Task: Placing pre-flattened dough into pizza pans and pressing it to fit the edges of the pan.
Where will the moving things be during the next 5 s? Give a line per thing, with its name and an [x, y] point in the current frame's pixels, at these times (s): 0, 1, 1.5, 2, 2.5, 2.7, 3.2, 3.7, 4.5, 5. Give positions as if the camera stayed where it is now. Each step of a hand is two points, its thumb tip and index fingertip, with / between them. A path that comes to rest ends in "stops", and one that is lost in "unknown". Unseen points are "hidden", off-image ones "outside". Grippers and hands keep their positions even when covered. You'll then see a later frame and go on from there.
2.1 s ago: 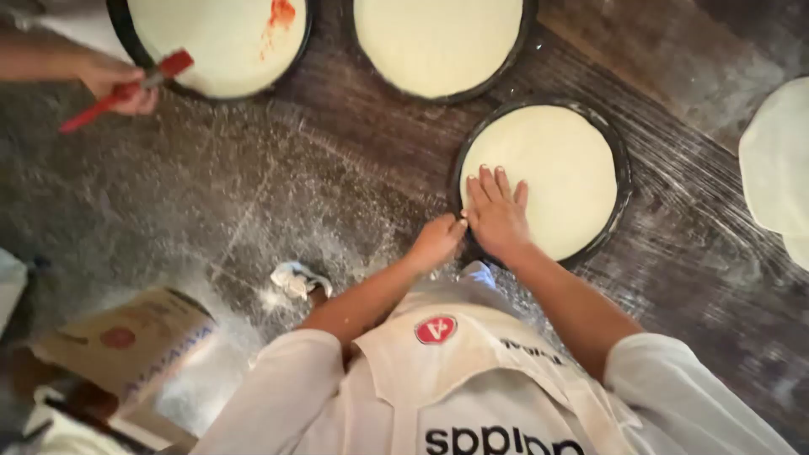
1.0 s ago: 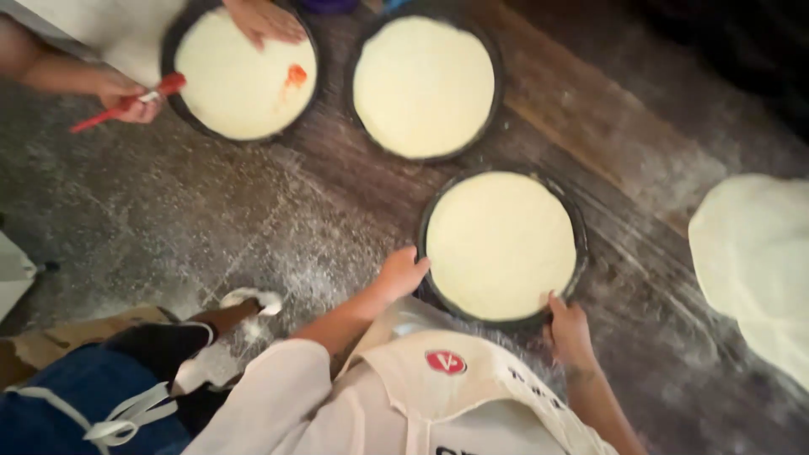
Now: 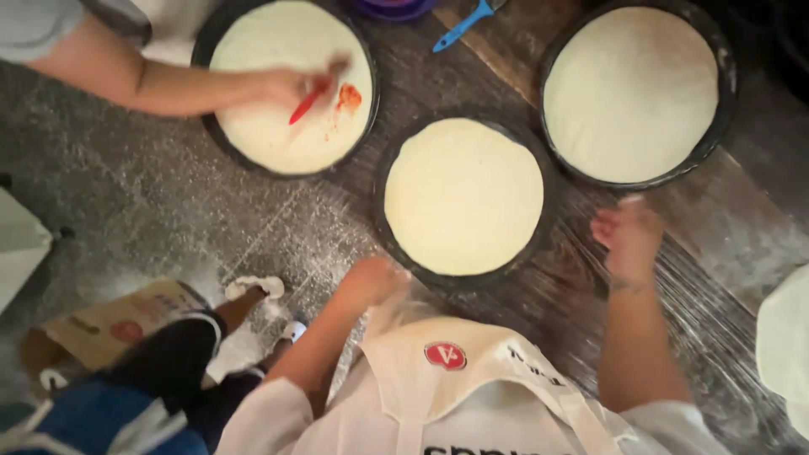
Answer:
black pizza pan with dough: [464, 198] [464, 204] [464, 200] [465, 201] [467, 198] [465, 198] [470, 199] [466, 199] [448, 189] [453, 198]
left hand: [408, 275]/[391, 287] [479, 181]/[488, 153] [489, 156]/[480, 140] [443, 202]/[426, 156] [388, 220]/[389, 205] [388, 223]/[393, 211] [433, 225]/[425, 180] [429, 304]/[430, 278] [448, 277]/[448, 265] [522, 285]/[523, 279]
right hand: [626, 200]/[618, 207] [479, 188]/[495, 154] [476, 178]/[493, 138] [454, 183]/[476, 138] [482, 189]/[498, 154] [529, 212]/[541, 190] [518, 223]/[531, 206] [490, 284]/[501, 266] [508, 251]/[516, 245] outside

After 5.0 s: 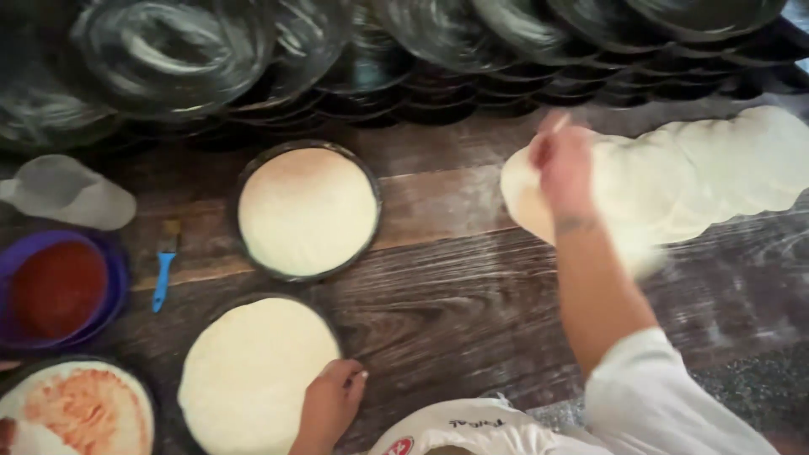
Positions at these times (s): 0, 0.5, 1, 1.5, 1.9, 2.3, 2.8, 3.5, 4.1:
greased black pizza pan: [695, 13] outside [473, 319] [460, 341] stops
flat round dough sheet: [544, 192] [544, 192] [544, 192] [544, 192] [544, 192] [547, 179] [598, 173] [530, 412] [467, 356]
left hand: [362, 377]/[362, 370] [426, 394]/[425, 389] [395, 360]/[388, 352] [415, 391]/[434, 407] [465, 312]/[475, 316] [548, 193]/[549, 184] [605, 185]/[595, 156] [402, 411]/[450, 384] [427, 377]/[412, 364]
right hand: [557, 133]/[541, 153] [716, 35]/[725, 43] [535, 361]/[536, 359] [593, 225]/[586, 224] [559, 211]/[576, 198] [549, 205]/[550, 201] [571, 191]/[545, 181] [489, 300]/[475, 288] [492, 354]/[488, 342]

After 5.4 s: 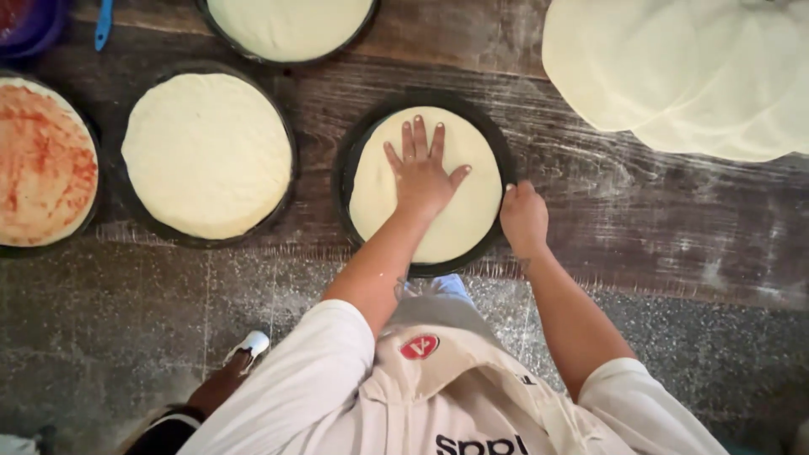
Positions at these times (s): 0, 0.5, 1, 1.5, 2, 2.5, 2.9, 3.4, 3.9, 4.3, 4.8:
greased black pizza pan: [425, 182] [436, 194] [437, 199] [425, 183] [425, 186] [431, 181] [427, 180] [424, 183] [422, 180] [416, 181] [415, 182]
left hand: [468, 168]/[439, 127] [451, 231]/[426, 188] [472, 170]/[440, 129] [462, 210]/[449, 168] [462, 193]/[436, 146] [468, 148]/[435, 107] [440, 159]/[408, 120] [423, 172]/[388, 139] [497, 188]/[494, 152] [385, 276]/[381, 259] [357, 254]/[349, 244]
right hand: [510, 187]/[517, 200] [491, 268]/[488, 278] [513, 172]/[521, 181] [488, 227]/[499, 244] [501, 157]/[508, 167] [503, 158]/[509, 152] [509, 167]/[507, 169] [501, 156]/[511, 167] [502, 149]/[511, 153] [426, 181]/[424, 144] [359, 192]/[357, 153]

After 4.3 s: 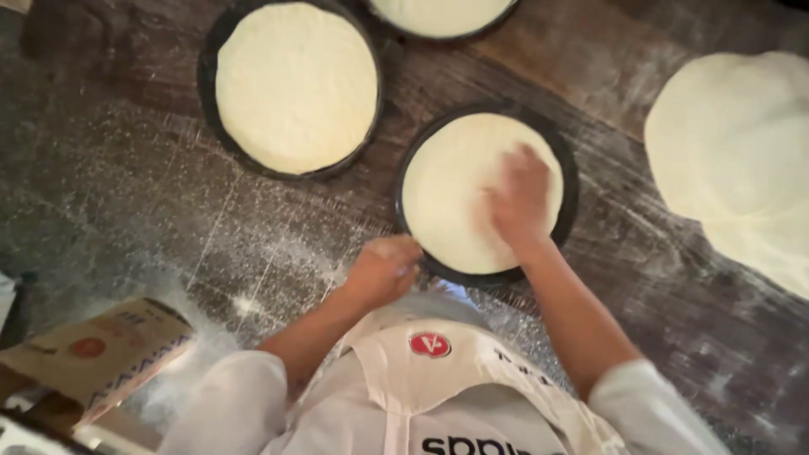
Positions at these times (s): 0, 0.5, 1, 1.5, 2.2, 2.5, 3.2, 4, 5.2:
black pizza pan with dough: [295, 87] [295, 87] [295, 87] [295, 87] [295, 87] [295, 87] [296, 80] [291, 66] [291, 66]
greased black pizza pan: [485, 193] [481, 193] [481, 195] [485, 196] [492, 198] [410, 160] [123, 79] [100, 19] [100, 19]
flat round dough sheet: [482, 193] [477, 191] [477, 195] [481, 196] [489, 197] [408, 158] [130, 81] [104, 19] [104, 19]
greased black pizza pan: hidden hidden hidden hidden hidden hidden hidden outside [482, 150]
flat round dough sheet: [720, 139] [720, 139] [720, 139] [720, 139] [720, 139] [720, 139] [720, 139] [720, 139] [699, 143]
left hand: [418, 268]/[420, 251] [397, 237]/[393, 224] [421, 280]/[428, 242] [491, 308]/[515, 264] [540, 223]/[546, 183] [322, 207]/[324, 198] [118, 146]/[142, 156] [166, 159]/[188, 177] [611, 189]/[605, 187]
right hand: [491, 195]/[506, 161] [424, 181]/[439, 145] [542, 218]/[562, 199] [554, 240]/[561, 239] [548, 236]/[553, 248] [489, 210]/[490, 205] [378, 108]/[387, 114] outside [733, 189]/[731, 209]

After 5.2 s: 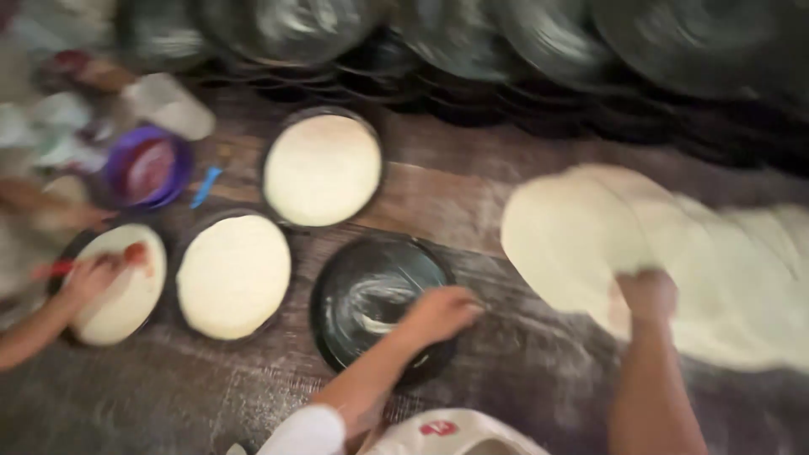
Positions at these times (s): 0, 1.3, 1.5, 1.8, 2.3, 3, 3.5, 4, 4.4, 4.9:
flat round dough sheet: [578, 243] [436, 298] [383, 367] [378, 319] [393, 303] [391, 307] [391, 310] [391, 308] [386, 316] [382, 309]
left hand: [479, 310]/[480, 308] [322, 279]/[382, 269] [286, 337]/[342, 336] [282, 314]/[336, 309] [359, 331]/[358, 324] [399, 315]/[389, 275] [406, 302]/[382, 266] [443, 313]/[434, 272] [416, 367]/[408, 323] [441, 351]/[440, 304]
right hand: [620, 275]/[633, 291] [462, 304]/[447, 286] [448, 319]/[434, 302] [434, 323]/[415, 310] [419, 344]/[430, 335] [460, 295]/[467, 287] [463, 298]/[473, 284] [464, 295]/[471, 288] [408, 432]/[410, 437] [463, 300]/[466, 308]

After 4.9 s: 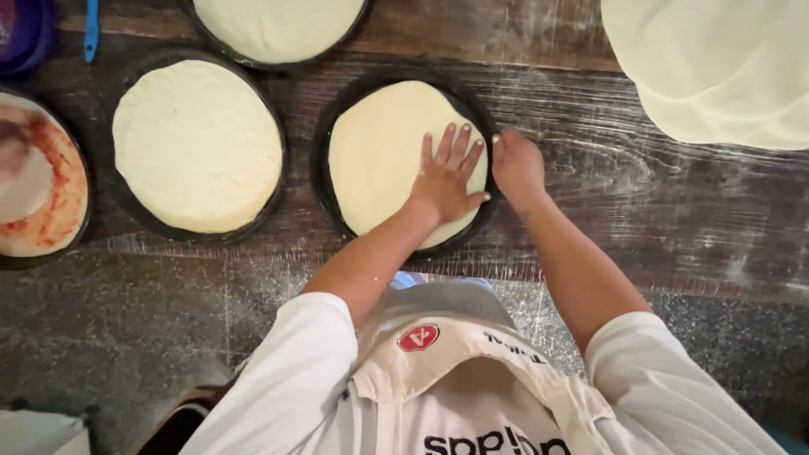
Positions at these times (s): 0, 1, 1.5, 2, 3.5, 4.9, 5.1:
greased black pizza pan: [406, 162] [407, 161] [399, 161] [397, 153] [398, 162] [363, 180] [373, 176]
left hand: [490, 196]/[479, 143] [464, 122]/[456, 118] [445, 120]/[449, 118] [477, 175]/[467, 122] [473, 153]/[456, 109] [329, 213]/[315, 195] [331, 214]/[317, 195]
right hand: [500, 136]/[501, 146] [464, 133]/[470, 120] [456, 139]/[459, 127] [488, 129]/[495, 119] [489, 114]/[490, 111] [340, 169]/[342, 121] [352, 157]/[359, 110]

